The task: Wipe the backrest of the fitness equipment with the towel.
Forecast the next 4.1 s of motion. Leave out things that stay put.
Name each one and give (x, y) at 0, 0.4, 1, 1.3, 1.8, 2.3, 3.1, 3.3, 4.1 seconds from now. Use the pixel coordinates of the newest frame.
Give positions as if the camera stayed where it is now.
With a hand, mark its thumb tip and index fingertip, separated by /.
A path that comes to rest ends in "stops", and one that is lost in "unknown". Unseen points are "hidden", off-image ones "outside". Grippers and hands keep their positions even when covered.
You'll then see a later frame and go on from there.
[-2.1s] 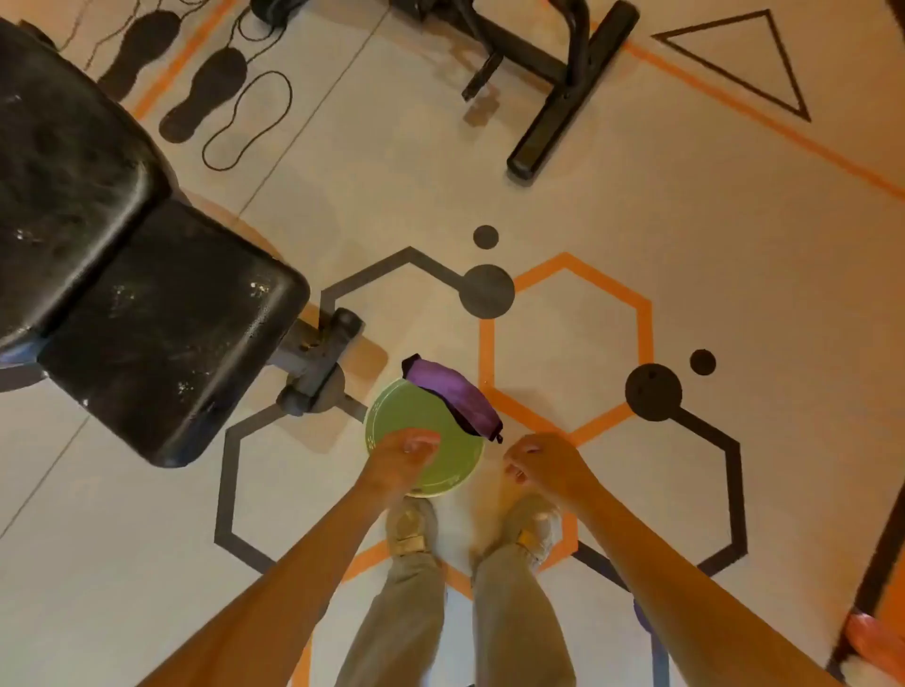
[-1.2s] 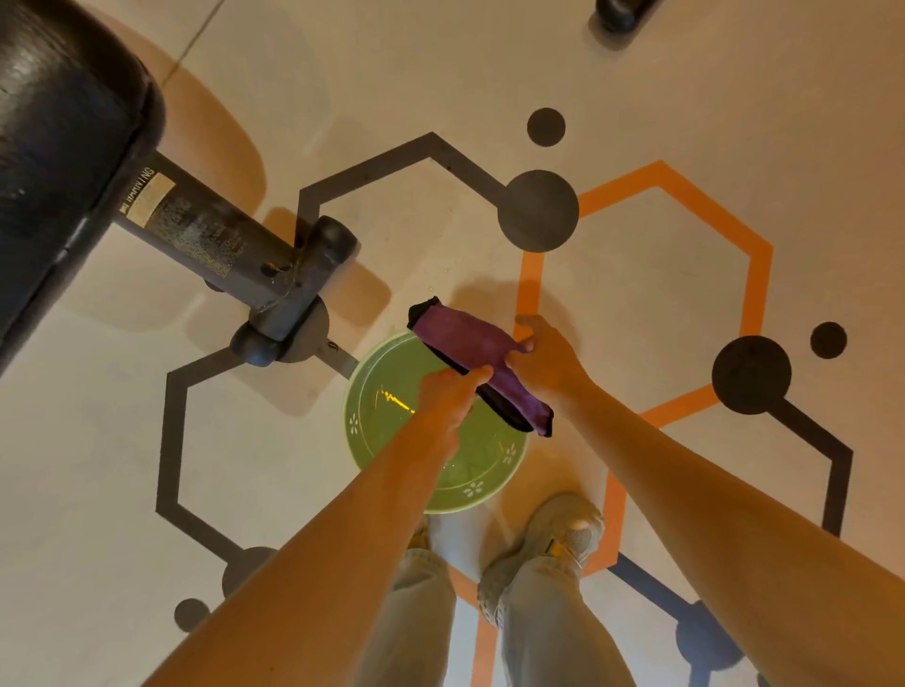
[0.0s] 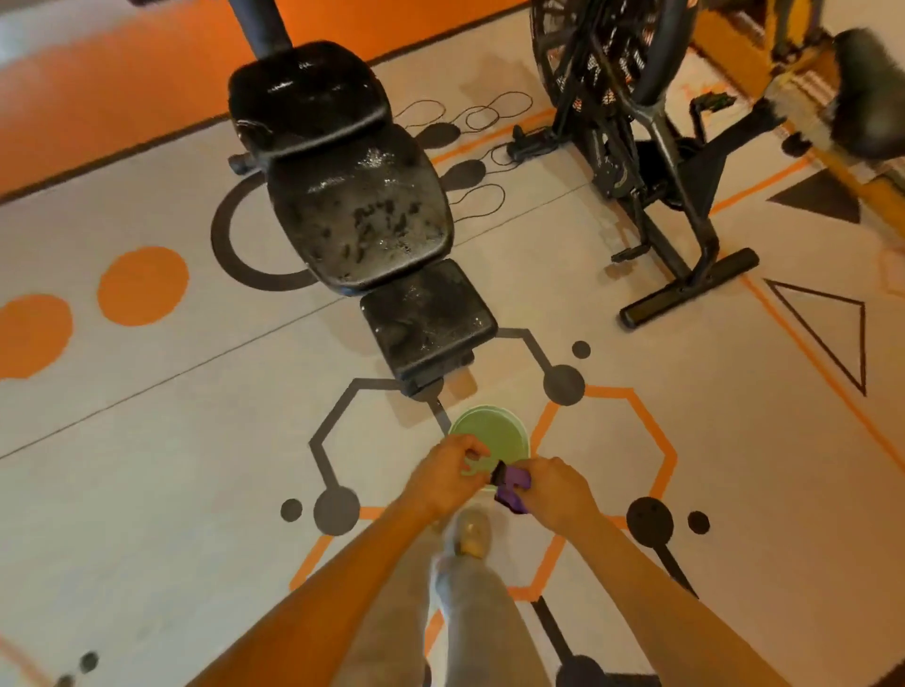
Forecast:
purple and black towel: (512, 486) (495, 533) (320, 403) (292, 369) (241, 192) (211, 98) (238, 57) (257, 73) (257, 80)
left hand: (487, 473)/(487, 454) (295, 544)/(302, 541) (70, 487)/(85, 488) (70, 358)/(87, 359) (16, 345)/(32, 348) (77, 136)/(83, 133) (225, 76)/(228, 71) (242, 86)/(233, 67) (240, 83)/(235, 68)
right hand: (523, 484)/(516, 487) (502, 523)/(513, 536) (328, 409)/(322, 415) (288, 367)/(295, 372) (238, 185)/(253, 195) (205, 92)/(224, 97) (240, 57)/(240, 48) (251, 66)/(256, 62) (249, 96)/(248, 83)

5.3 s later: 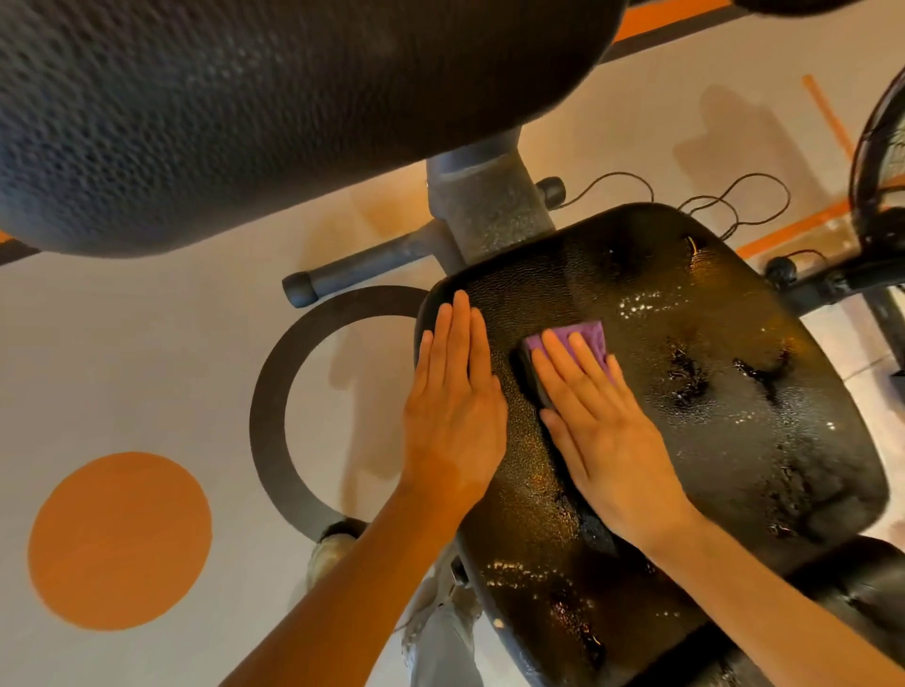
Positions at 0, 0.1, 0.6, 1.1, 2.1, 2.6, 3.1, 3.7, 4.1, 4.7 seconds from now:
purple and black towel: (566, 351) (552, 307) (565, 251) (591, 306) (638, 265) (648, 209) (669, 279) (678, 214) (701, 218) (783, 305)
left hand: (489, 373)/(464, 315) (491, 373)/(467, 314) (500, 371)/(469, 311) (519, 357)/(497, 290) (546, 336)/(522, 279) (542, 336)/(521, 280) (538, 336)/(521, 281) (541, 338)/(519, 283) (538, 338)/(518, 284) (542, 341)/(546, 285)
right hand: (547, 411)/(541, 351) (524, 358)/(525, 300) (527, 293)/(535, 243) (566, 359)/(567, 302) (599, 303)/(602, 254) (608, 236)/(617, 192) (634, 318)/(639, 267) (636, 236)/(644, 196) (661, 222)/(675, 189) (746, 318)/(767, 286)

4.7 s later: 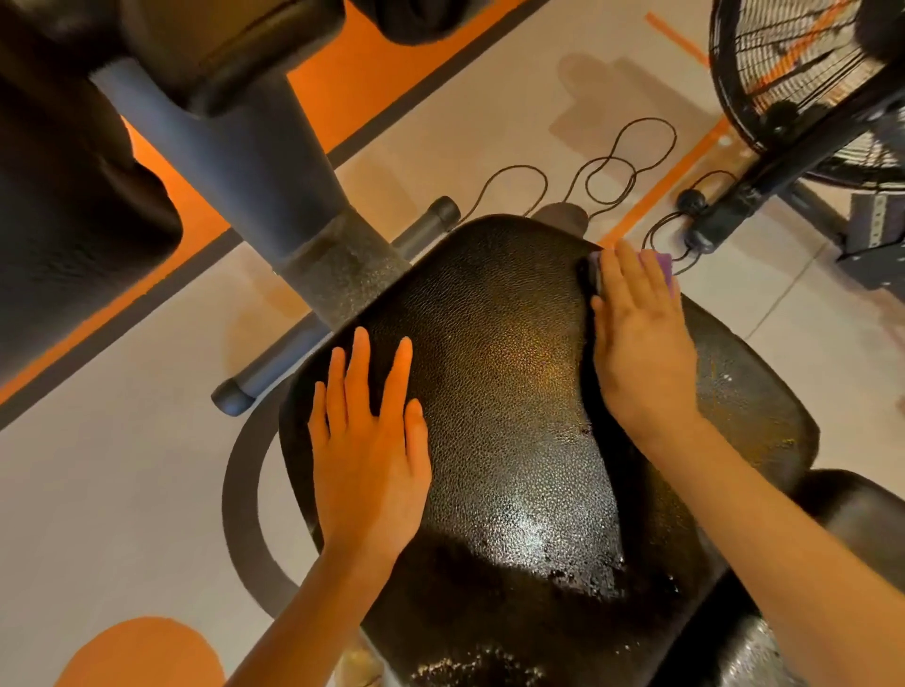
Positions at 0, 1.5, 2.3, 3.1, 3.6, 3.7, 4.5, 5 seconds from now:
purple and black towel: (636, 272) (530, 233) (631, 299) (608, 302) (561, 401) (532, 502) (521, 578) (485, 540)
left hand: (407, 401)/(394, 342) (445, 384)/(425, 328) (445, 384)/(425, 328) (447, 382)/(427, 326) (383, 489)/(362, 424) (385, 501)/(367, 436) (378, 502)/(369, 438) (378, 504)/(373, 437)
right hand: (607, 298)/(618, 257) (509, 276)/(512, 229) (598, 320)/(609, 271) (571, 321)/(585, 277) (524, 443)/(526, 384) (501, 560)/(492, 488) (495, 640)/(475, 560) (469, 607)/(445, 538)

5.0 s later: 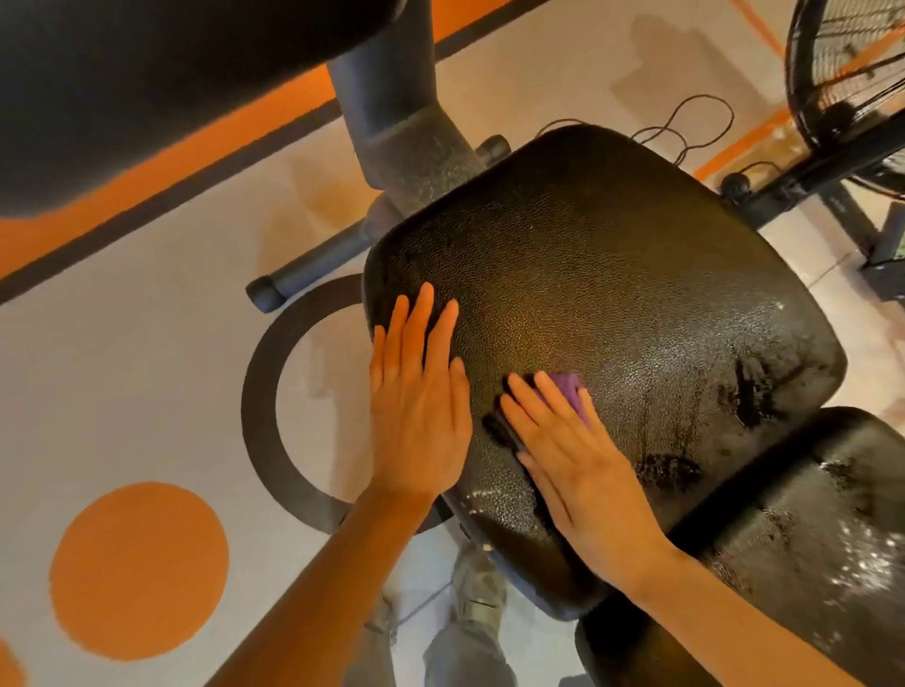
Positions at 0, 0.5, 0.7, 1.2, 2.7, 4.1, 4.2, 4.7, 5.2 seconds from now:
purple and black towel: (546, 399) (500, 337) (509, 397) (505, 418) (561, 501) (673, 417) (662, 448) (639, 542) (711, 471)
left hand: (455, 355)/(454, 301) (397, 312)/(391, 260) (395, 309)/(391, 257) (398, 313)/(393, 261) (425, 359)/(411, 297) (509, 395)/(497, 327) (508, 393)/(497, 326) (560, 400)/(545, 331) (557, 399)/(543, 332)
right hand: (524, 451)/(509, 395) (459, 368)/(457, 320) (488, 453)/(469, 398) (477, 465)/(466, 408) (524, 540)/(513, 482) (641, 422)/(658, 384) (621, 454)/(631, 409) (593, 557)/(620, 506) (681, 470)/(720, 441)

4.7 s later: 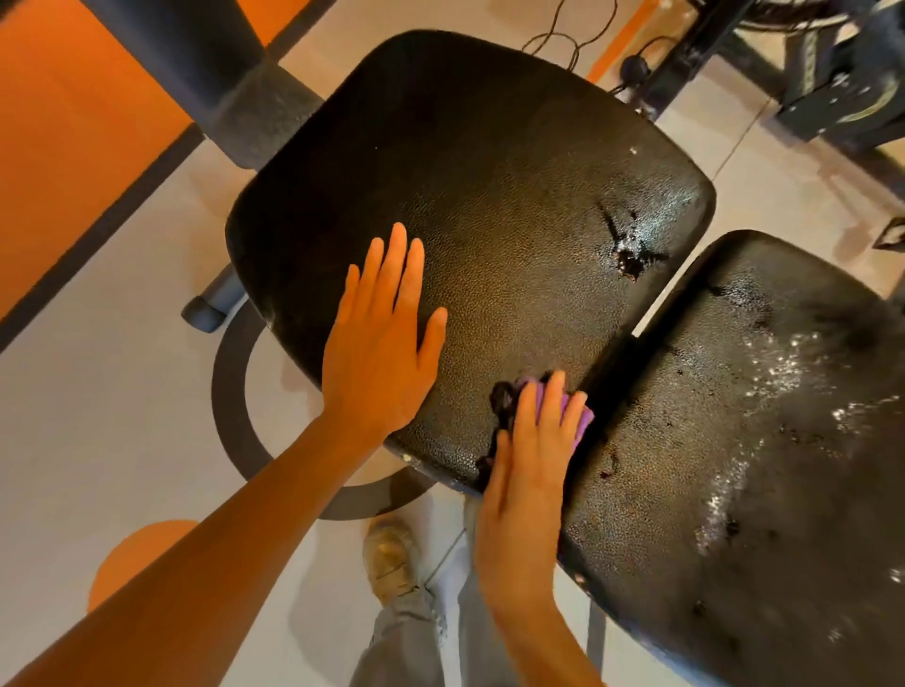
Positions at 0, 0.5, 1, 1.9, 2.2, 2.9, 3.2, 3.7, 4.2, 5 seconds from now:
purple and black towel: (546, 408) (609, 327) (675, 246) (640, 240) (666, 152) (640, 131) (643, 184) (673, 151) (706, 168) (669, 154)
left hand: (440, 302)/(412, 242) (440, 303)/(412, 244) (441, 300)/(414, 234) (477, 215)/(451, 159) (478, 216)/(450, 159) (473, 218)/(450, 162) (475, 220)/(448, 165) (538, 86)/(485, 35) (529, 88)/(470, 44) (529, 84)/(471, 40)
right hand: (506, 435)/(525, 383) (580, 334)/(612, 297) (648, 252)/(691, 214) (603, 266)/(629, 208) (623, 177)/(648, 125) (608, 149)/(630, 101) (599, 213)/(622, 159) (661, 162)/(671, 104) (718, 152)/(699, 117) (667, 137)/(641, 129)

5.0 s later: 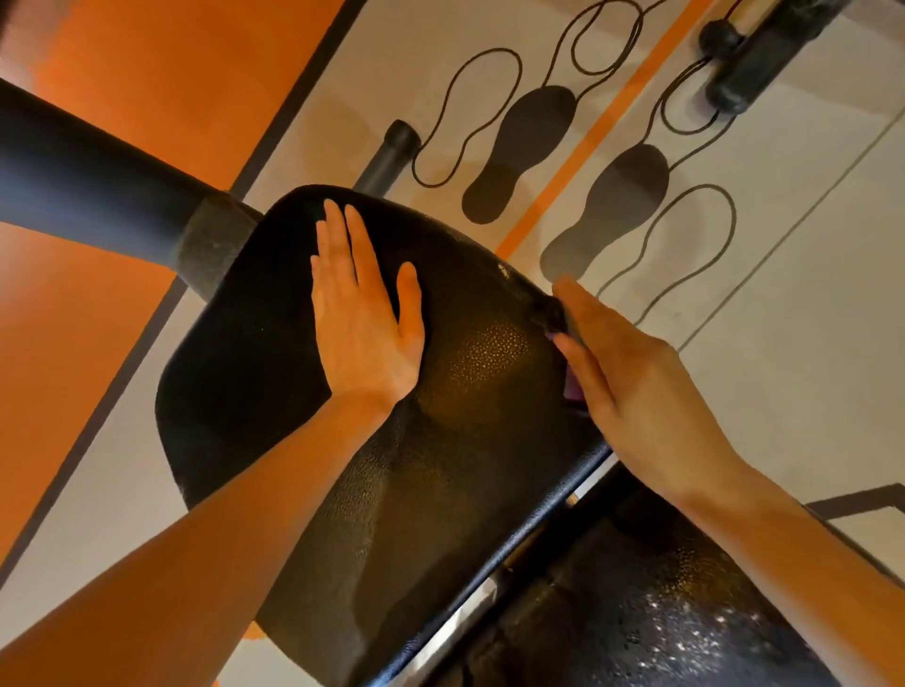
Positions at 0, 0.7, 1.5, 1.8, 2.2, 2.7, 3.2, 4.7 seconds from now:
purple and black towel: (567, 354) (553, 321) (493, 282) (473, 254) (298, 181) (386, 194) (580, 389) (177, 512)
left hand: (405, 258)/(345, 207) (377, 229)/(313, 192) (370, 229)/(313, 191) (361, 233)/(313, 189) (325, 260)/(278, 215) (328, 262)/(279, 219) (329, 261)/(280, 220) (194, 562)/(165, 508)
right hand: (557, 339)/(541, 309) (535, 307)/(528, 326) (476, 267)/(457, 233) (455, 242)/(451, 270) (306, 179)/(313, 182) (383, 201)/(399, 208) (581, 387)/(568, 361) (175, 520)/(142, 485)

